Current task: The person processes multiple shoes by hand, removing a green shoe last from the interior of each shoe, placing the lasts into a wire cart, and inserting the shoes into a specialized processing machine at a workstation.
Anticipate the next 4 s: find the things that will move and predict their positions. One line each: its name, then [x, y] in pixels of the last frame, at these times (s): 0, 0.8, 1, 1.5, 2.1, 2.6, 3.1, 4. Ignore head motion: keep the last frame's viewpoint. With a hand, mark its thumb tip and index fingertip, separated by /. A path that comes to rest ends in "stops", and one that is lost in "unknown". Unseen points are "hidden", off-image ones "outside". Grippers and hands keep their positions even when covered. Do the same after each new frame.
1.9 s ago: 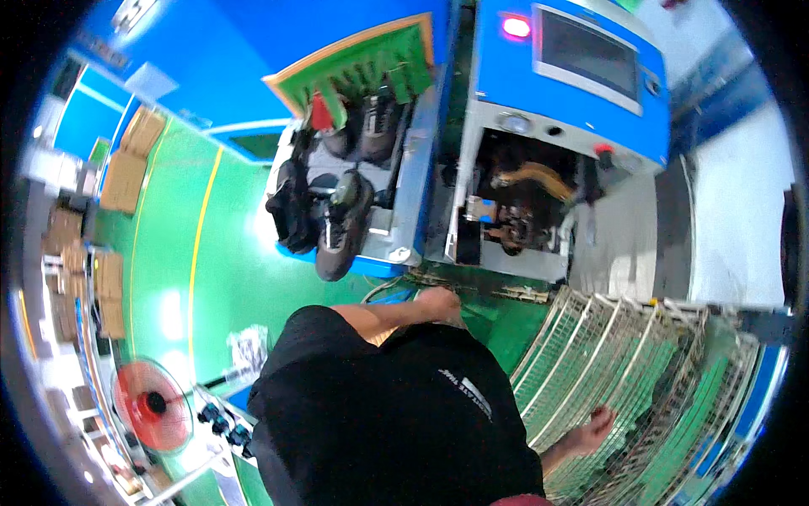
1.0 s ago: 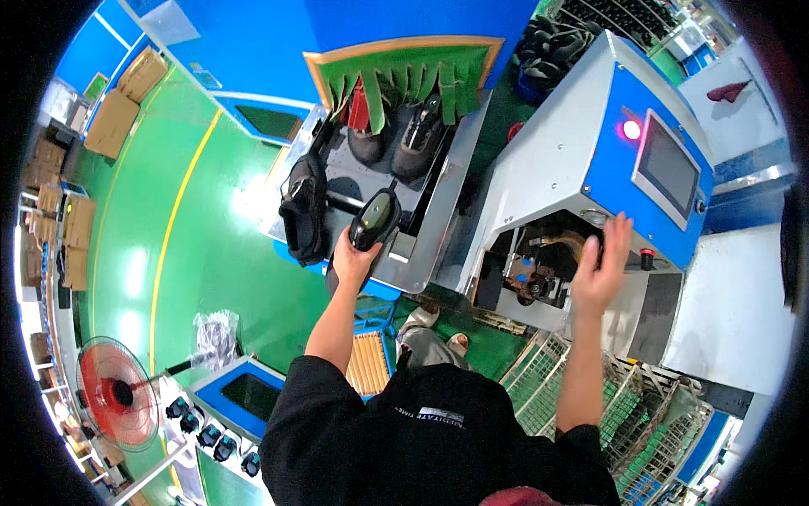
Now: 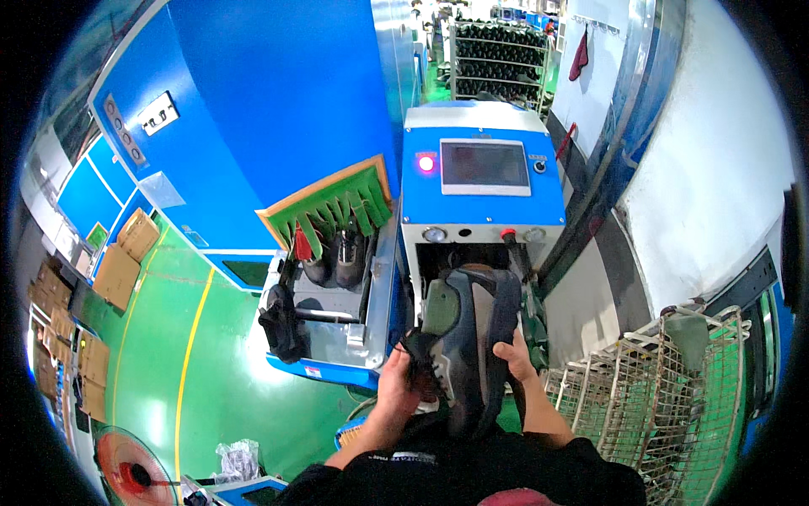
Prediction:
black and grey sneaker: [470, 348] [524, 365] [526, 366] [511, 362] [506, 358] [502, 354] [509, 349] [502, 355]
green shoe last: [440, 307] [513, 299] [519, 301] [509, 296] [492, 292] [488, 292] [494, 289] [492, 299]
left hand: [403, 347]/[416, 334] [461, 331]/[469, 328] [452, 336]/[457, 339] [382, 313]/[382, 313] [441, 286]/[447, 295] [400, 367]/[394, 369] [393, 361]/[395, 369] [451, 344]/[451, 339]
right hand: [492, 341]/[501, 310] [550, 349]/[538, 332] [553, 357]/[543, 336] [533, 359]/[532, 339] [524, 350]/[542, 324] [522, 338]/[538, 314] [527, 341]/[542, 312] [525, 343]/[542, 320]

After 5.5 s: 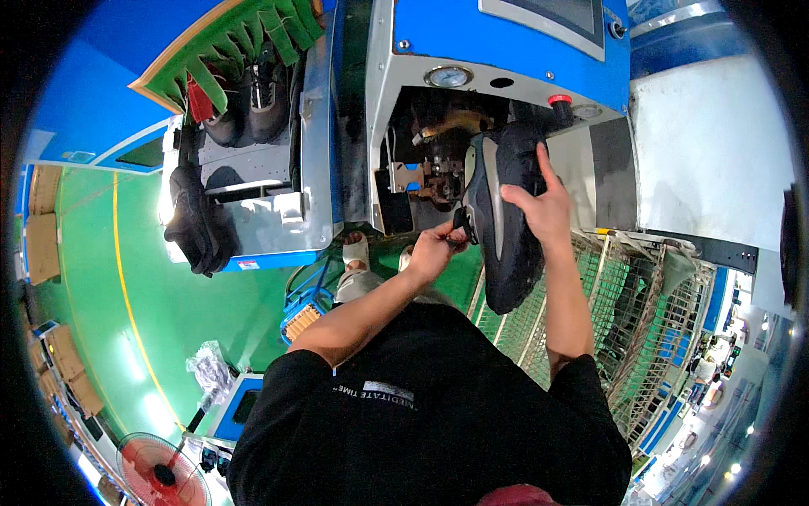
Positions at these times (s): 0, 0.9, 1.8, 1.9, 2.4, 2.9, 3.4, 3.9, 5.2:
black lace-up shoe: [196, 221] [196, 221] [196, 221] [196, 221] [196, 221] [196, 221] [196, 221] [196, 221] outside
black and grey sneaker: [506, 218] [482, 204] [527, 278] [522, 286] [458, 347] [419, 283] [456, 303] [287, 318] outside
green shoe last: [470, 164] hidden [477, 173] [477, 173] [476, 219] [609, 317] [670, 344] hidden hidden
left hand: [462, 236]/[471, 223] [392, 239]/[401, 243] [431, 229]/[441, 250] [430, 230]/[446, 258] [446, 302]/[441, 305] [349, 245]/[355, 243] [379, 270]/[374, 266] [266, 306]/[264, 313] [280, 476]/[278, 484]
right hand: [509, 189]/[540, 147] [462, 168]/[494, 128] [474, 281]/[518, 252] [474, 289]/[515, 256] [486, 271]/[492, 243] [567, 361]/[591, 320] [660, 332]/[655, 332] [640, 297]/[634, 289] [435, 230]/[428, 216]

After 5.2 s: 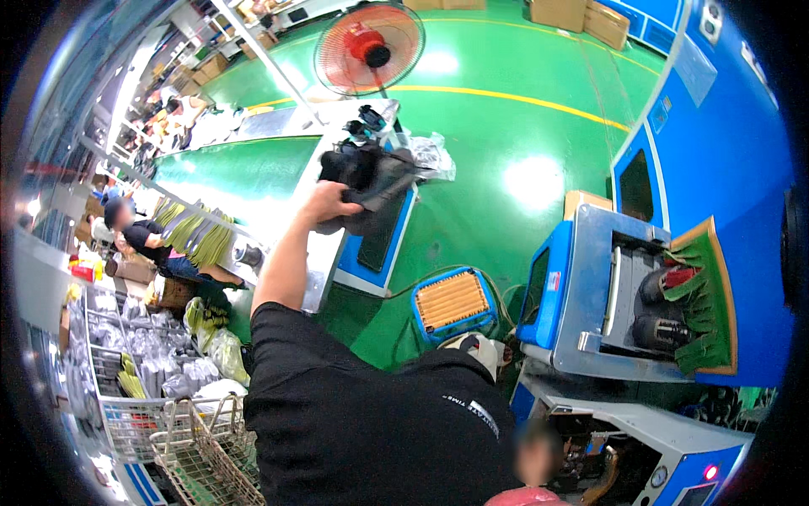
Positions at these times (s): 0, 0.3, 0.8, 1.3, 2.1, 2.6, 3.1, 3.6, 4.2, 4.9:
black lace-up shoe: [346, 168] [258, 200] [302, 213] hidden hidden hidden hidden hidden hidden hidden
black and grey sneaker: [377, 192] [274, 185] [326, 183] hidden hidden hidden hidden hidden hidden hidden
black and grey sneaker: [659, 333] [659, 333] [659, 333] [661, 332] [652, 357] [592, 489] outside outside outside [525, 505]
green shoe last: hidden hidden hidden [675, 331] [656, 339] [623, 456] [587, 494] outside [578, 502] [570, 495]
left hand: [359, 210]/[343, 197] [330, 196]/[320, 201] [561, 323]/[567, 318] [651, 345]/[665, 319] [630, 353]/[645, 330] [607, 435]/[615, 445] [612, 448]/[604, 453] [555, 484]/[564, 475] [563, 479]/[571, 479] [527, 471]/[527, 472]
right hand: [524, 444]/[533, 439] [530, 441]/[535, 434] outside/[669, 505] [659, 486]/[671, 493] [664, 477]/[679, 483] outside/[588, 481] outside outside outside outside

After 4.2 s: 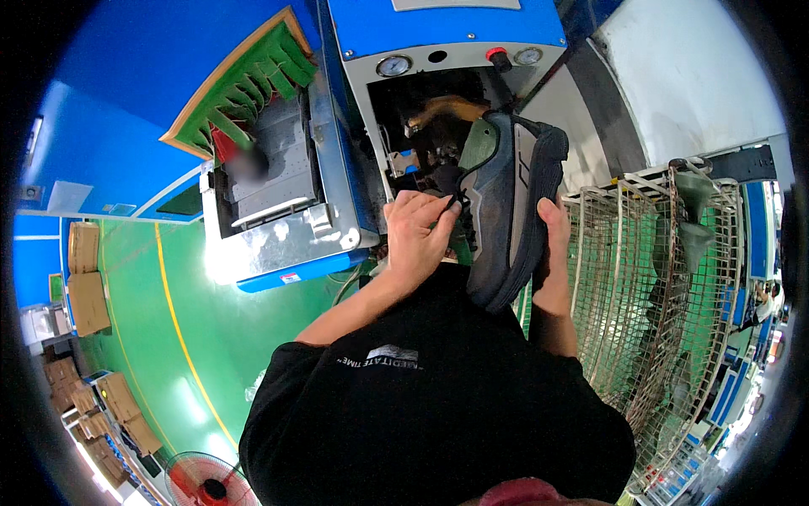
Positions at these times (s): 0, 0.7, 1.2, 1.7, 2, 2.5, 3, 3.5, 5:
black and grey sneaker: [509, 213] [504, 224] [510, 225] [487, 168] [466, 173] [465, 166] [454, 130] [453, 150] [421, 148]
green shoe last: [479, 144] [475, 160] [477, 176] [455, 142] hidden hidden hidden hidden hidden
left hand: [450, 209]/[447, 198] [457, 261]/[460, 257] [455, 209]/[457, 210] [470, 208]/[470, 219] [455, 202]/[464, 211] [418, 230]/[425, 231] [396, 225]/[402, 232] [451, 135]/[450, 121] [440, 99]/[422, 95]
right hand: [544, 198]/[539, 177] [541, 209]/[509, 186] [539, 198]/[521, 187] [476, 155]/[503, 116] [451, 164]/[480, 118] [448, 148]/[475, 109] [435, 157]/[467, 116] [429, 168]/[482, 134] [430, 164]/[467, 141]

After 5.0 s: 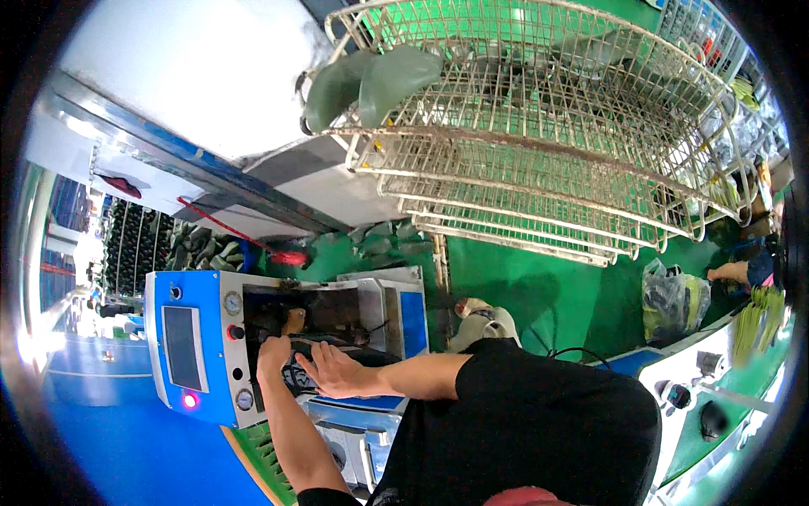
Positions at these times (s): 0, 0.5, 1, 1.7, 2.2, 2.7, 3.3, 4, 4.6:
black and grey sneaker: [322, 367] [399, 364] [460, 347] [398, 386] [409, 381] [378, 477] [388, 490] stops
green shoe last: hidden [332, 349] [336, 368] [517, 103] [575, 87] [397, 342] stops
left hand: [288, 342]/[285, 349] [350, 382]/[386, 366] [439, 357]/[445, 352] [400, 394]/[409, 396] [396, 396]/[407, 392] outside/[390, 502] [359, 452]/[351, 466] [335, 447]/[342, 462] [368, 460]/[353, 452]
right hand: [321, 382]/[305, 354] [427, 369]/[393, 361] [358, 348]/[356, 330] [550, 115]/[556, 70] [577, 68]/[585, 54] [304, 228]/[298, 222] [259, 393]/[228, 376] [263, 394]/[232, 377] [338, 428]/[305, 402]

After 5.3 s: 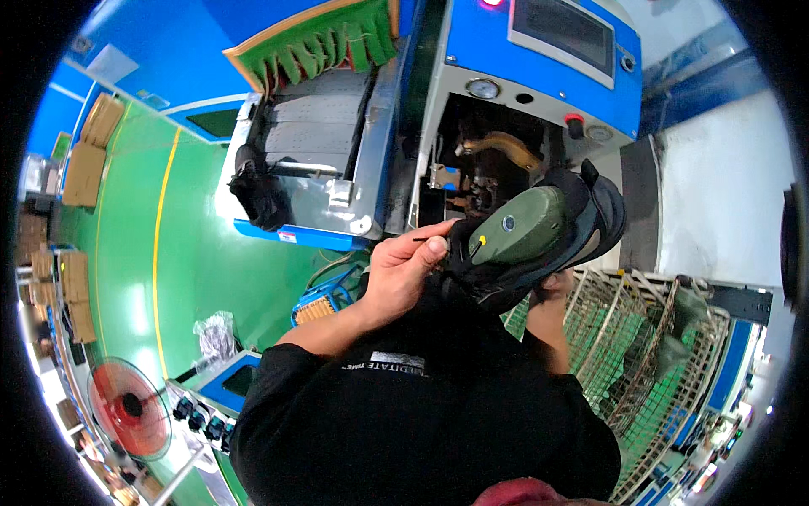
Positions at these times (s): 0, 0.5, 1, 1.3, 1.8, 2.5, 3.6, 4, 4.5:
black and grey sneaker: [550, 247] [543, 244] [530, 233] [524, 226] [520, 231] [520, 254] [527, 268] [525, 267] [525, 245]
green shoe last: [518, 225] [552, 182] [521, 172] [509, 160] [507, 162] [524, 181] [541, 211] [523, 204] [506, 195]
left hand: [438, 241]/[452, 222] [451, 201]/[445, 167] [459, 217]/[458, 207] [461, 217]/[461, 206] [457, 217]/[459, 198] [471, 252]/[474, 248] [497, 271]/[482, 275] [498, 208]/[487, 199] [474, 258]/[470, 269]
right hand: [558, 257]/[553, 224] [554, 252]/[567, 227] [538, 245]/[569, 216] [529, 233]/[565, 201] [531, 230]/[559, 201] [549, 240]/[534, 221] [556, 261]/[543, 247] [549, 254]/[532, 241] [540, 223]/[566, 206]

